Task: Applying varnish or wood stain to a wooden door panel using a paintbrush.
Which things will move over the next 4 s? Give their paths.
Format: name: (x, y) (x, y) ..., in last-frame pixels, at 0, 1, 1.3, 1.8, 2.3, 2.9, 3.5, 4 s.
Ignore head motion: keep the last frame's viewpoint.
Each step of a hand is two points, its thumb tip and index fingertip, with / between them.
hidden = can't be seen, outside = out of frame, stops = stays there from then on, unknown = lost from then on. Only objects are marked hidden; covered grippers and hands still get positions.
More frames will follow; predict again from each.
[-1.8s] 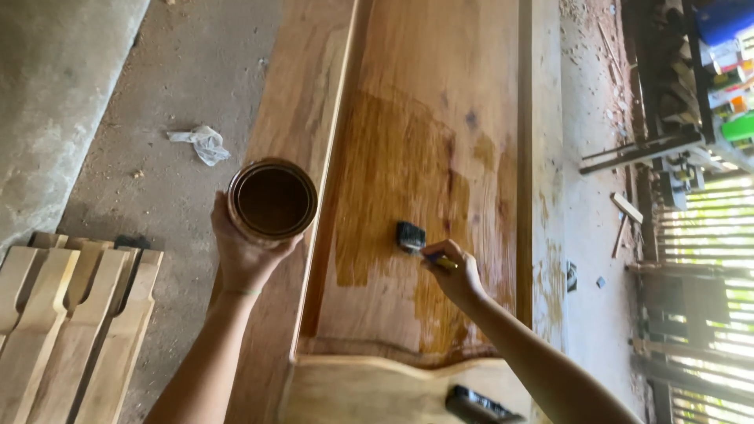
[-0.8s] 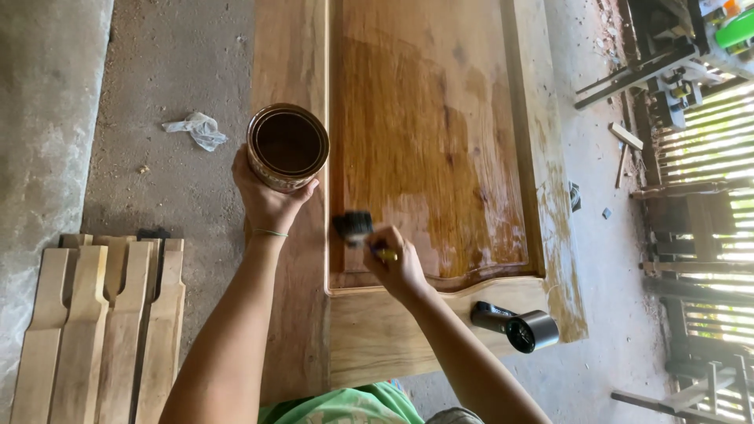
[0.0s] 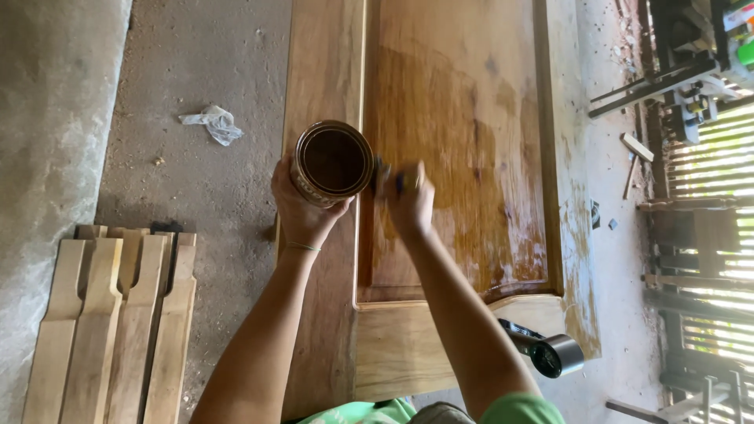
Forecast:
open orange varnish can: (332, 163) (339, 188) (349, 232) (350, 242) (356, 236) (320, 219) (311, 214) (309, 215)
paintbrush with blue and yellow handle: (395, 180) (475, 278) (464, 265) (385, 237) (397, 262) (432, 234) (452, 253) (470, 261)
left hand: (356, 188)/(290, 152) (363, 216)/(328, 169) (356, 256)/(321, 208) (358, 261)/(323, 215) (353, 249)/(325, 210) (343, 251)/(304, 200) (339, 246)/(283, 200) (340, 247)/(281, 200)
right hand: (386, 172)/(394, 174) (470, 280)/(491, 272) (443, 264)/(469, 260) (373, 240)/(390, 230) (398, 268)/(406, 253) (431, 240)/(441, 238) (455, 258)/(469, 257) (475, 262)/(492, 261)

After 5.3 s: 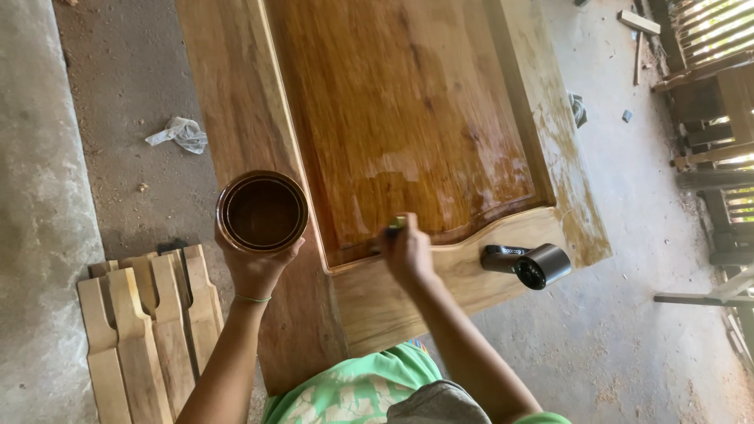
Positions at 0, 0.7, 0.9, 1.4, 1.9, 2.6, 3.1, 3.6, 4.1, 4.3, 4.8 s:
paintbrush with blue and yellow handle: (394, 232) (400, 219) (358, 246) (416, 261) (371, 219) (414, 219) (432, 190) (395, 196) (366, 165) (409, 225) (454, 144)
right hand: (380, 229)/(397, 223) (389, 219)/(410, 203) (357, 237)/(370, 234) (413, 267)/(424, 272) (371, 224)/(383, 233) (410, 210)/(431, 201) (432, 183)/(459, 173) (392, 185)/(420, 174) (366, 165)/(386, 157) (415, 214)/(431, 211) (497, 124)/(472, 131)

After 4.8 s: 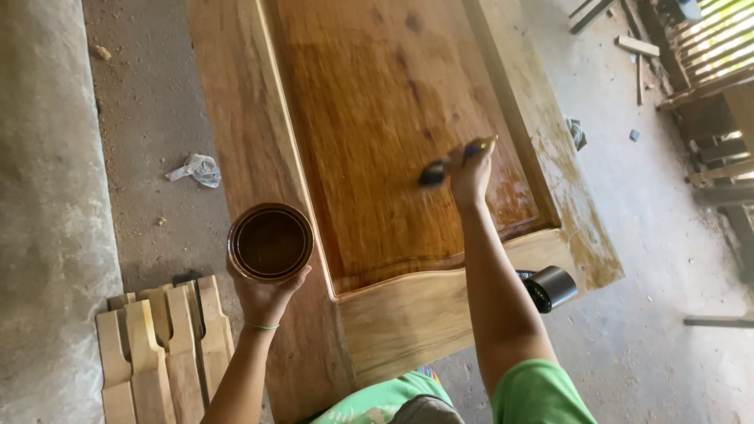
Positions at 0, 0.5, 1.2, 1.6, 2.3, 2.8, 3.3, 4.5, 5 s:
open orange varnish can: (270, 243) (280, 231) (310, 237) (344, 238) (400, 285) (336, 310) (336, 299) (313, 303) (322, 301)
paintbrush with blue and yellow handle: (455, 163) (440, 256) (491, 209) (444, 225) (434, 233) (499, 205) (450, 224) (439, 223) (546, 184)
left hand: (310, 270)/(243, 233) (308, 265)/(237, 234) (298, 258)/(226, 228) (293, 254)/(236, 225) (310, 290)/(252, 271) (230, 328)/(231, 288) (249, 314)/(226, 284) (215, 325)/(221, 293) (224, 335)/(207, 296)
right hand: (495, 140)/(471, 149) (457, 246)/(466, 250) (485, 201)/(491, 191) (446, 228)/(442, 222) (437, 235)/(438, 230) (495, 204)/(489, 201) (451, 224)/(456, 222) (441, 224)/(448, 224) (542, 184)/(545, 183)

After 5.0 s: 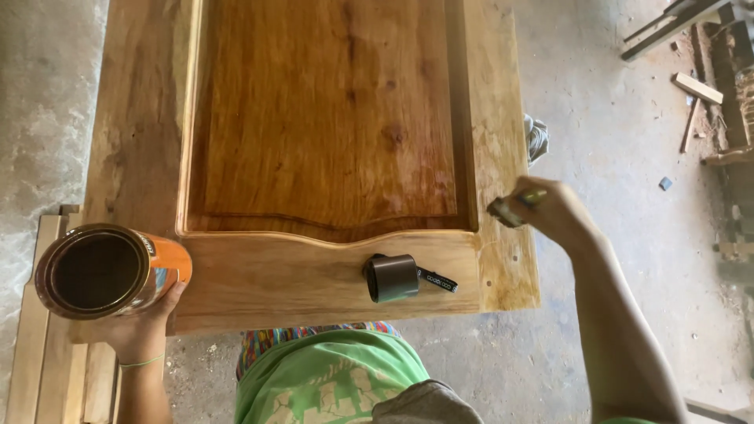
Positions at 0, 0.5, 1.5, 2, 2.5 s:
open orange varnish can: (111, 272) (176, 218) (197, 118) (180, 130) (180, 130)
paintbrush with blue and yellow handle: (514, 206) (646, 313) hidden hidden outside
black handheld fan with strap: (392, 277) (392, 277) (392, 277) (392, 277) (428, 261)
left hand: (85, 297)/(96, 256) (221, 249)/(135, 210) (250, 161)/(176, 128) (304, 254)/(298, 250) (421, 287)/(415, 252)
right hand: (510, 205)/(513, 205) (698, 314)/(700, 321) unknown

